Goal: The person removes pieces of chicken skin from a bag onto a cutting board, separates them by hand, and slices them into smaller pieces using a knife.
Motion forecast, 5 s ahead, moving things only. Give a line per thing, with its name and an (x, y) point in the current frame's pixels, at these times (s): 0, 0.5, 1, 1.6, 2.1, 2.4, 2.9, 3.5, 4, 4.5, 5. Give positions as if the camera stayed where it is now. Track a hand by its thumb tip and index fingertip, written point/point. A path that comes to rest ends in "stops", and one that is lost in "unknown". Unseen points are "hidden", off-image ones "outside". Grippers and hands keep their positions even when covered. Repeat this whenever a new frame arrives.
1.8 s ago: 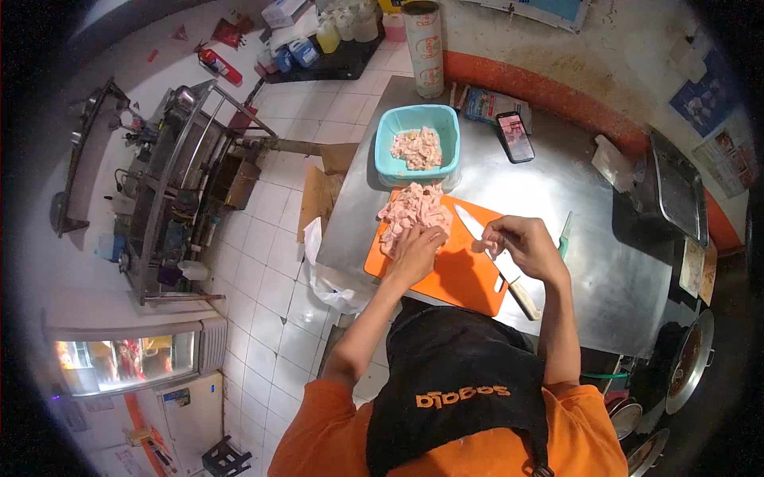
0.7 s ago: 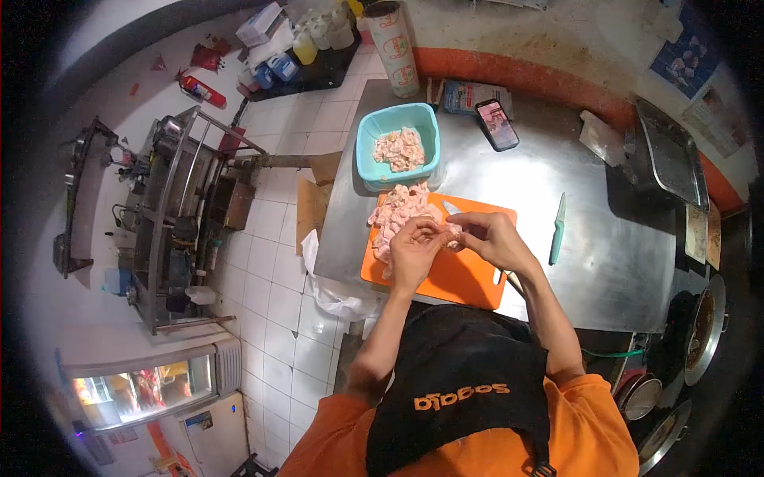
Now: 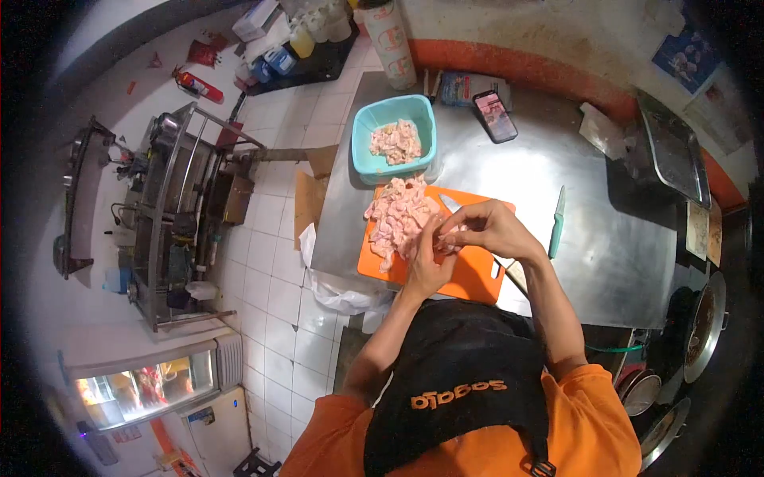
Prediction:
large chef's knife: (493, 252) (495, 244) (524, 242) (523, 249) (498, 239) (515, 263) (504, 262) (506, 268) (479, 250) (492, 278) (471, 260)
piece of chicken skin: (445, 242) (432, 249) (471, 236) (482, 231) (486, 231) (484, 230) (482, 234) (477, 238) stops
left hand: (450, 243)/(440, 218) (441, 250)/(433, 242) (475, 242)/(469, 229) (486, 230)/(481, 222) (486, 236)/(485, 228) (488, 237)/(483, 228) (480, 242)/(479, 235) (470, 248)/(468, 238) (471, 250)/(470, 243) (463, 261)/(462, 248) (461, 260)/(461, 250)
right hand: (452, 233)/(445, 226) (512, 271)/(520, 240) (546, 271)/(546, 246) (545, 283)/(539, 252) (519, 277)/(511, 244) (538, 300)/(529, 267) (527, 298)/(514, 264) (535, 308)/(523, 275) (503, 292)/(493, 257) (519, 319)/(509, 282) (493, 308)/(486, 271)

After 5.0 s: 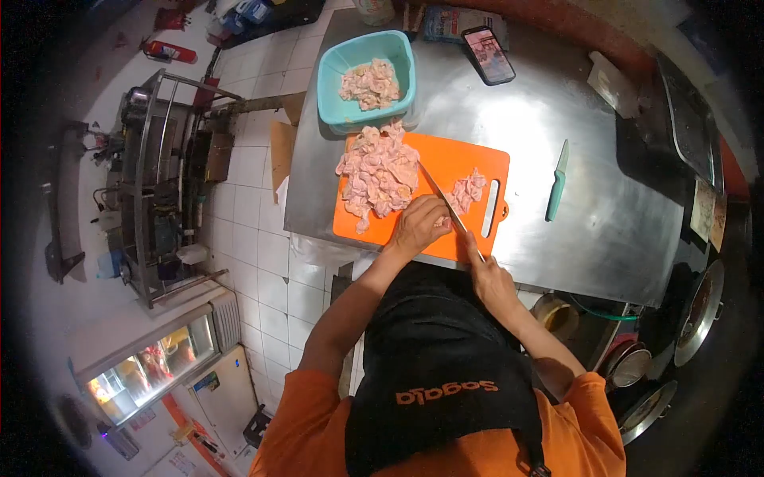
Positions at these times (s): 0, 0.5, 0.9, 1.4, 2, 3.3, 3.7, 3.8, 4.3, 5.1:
large chef's knife: (457, 221) (470, 250) (455, 235) (458, 240) (519, 255) (559, 197) (551, 193) (549, 193) (524, 201) (511, 194)
piece of chicken skin: (463, 196) (459, 198) (458, 198) (458, 198) (460, 197) (455, 197) (345, 75) (364, 79) hidden hidden
left hand: (446, 219)/(445, 208) (433, 221)/(430, 210) (436, 219)/(435, 211) (438, 226)/(436, 221) (441, 211)/(439, 195) (459, 190)/(454, 185) (329, 53)/(342, 59) (332, 51)/(340, 58) (453, 210)/(460, 192) (376, 114)/(381, 93)
right hand: (481, 273)/(475, 233) (500, 299)/(491, 261) (477, 284)/(469, 245) (484, 288)/(475, 251) (530, 304)/(534, 268) (557, 239)/(571, 204) (554, 237)/(567, 204) (552, 238)/(563, 204) (538, 241)/(547, 207) (548, 173)/(549, 155)

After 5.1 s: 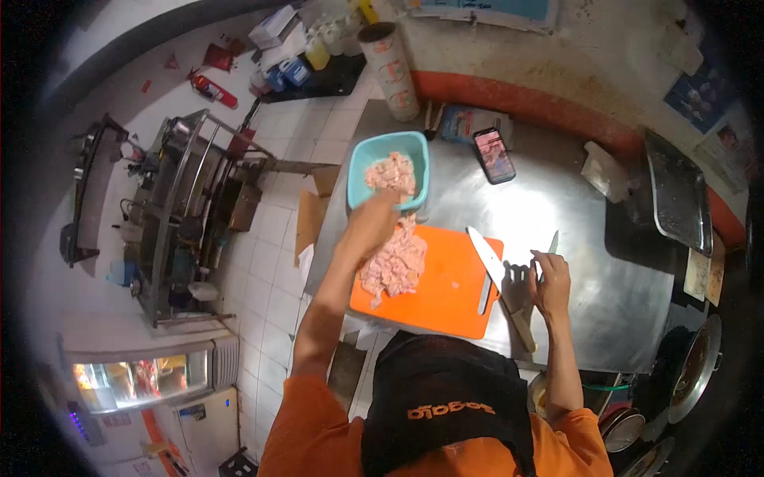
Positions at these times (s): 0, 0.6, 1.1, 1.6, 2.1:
strip of chicken skin: hidden hidden (415, 289) (447, 293) (443, 285)
left hand: (394, 210)/(400, 192) (387, 247)/(388, 241) (392, 269)/(386, 258) (398, 261)/(409, 250) (385, 270)/(389, 260)
right hand: (533, 264)/(534, 248) (459, 336)/(448, 316) (431, 297)/(431, 289) (458, 294)/(456, 278) (452, 271)/(449, 259)

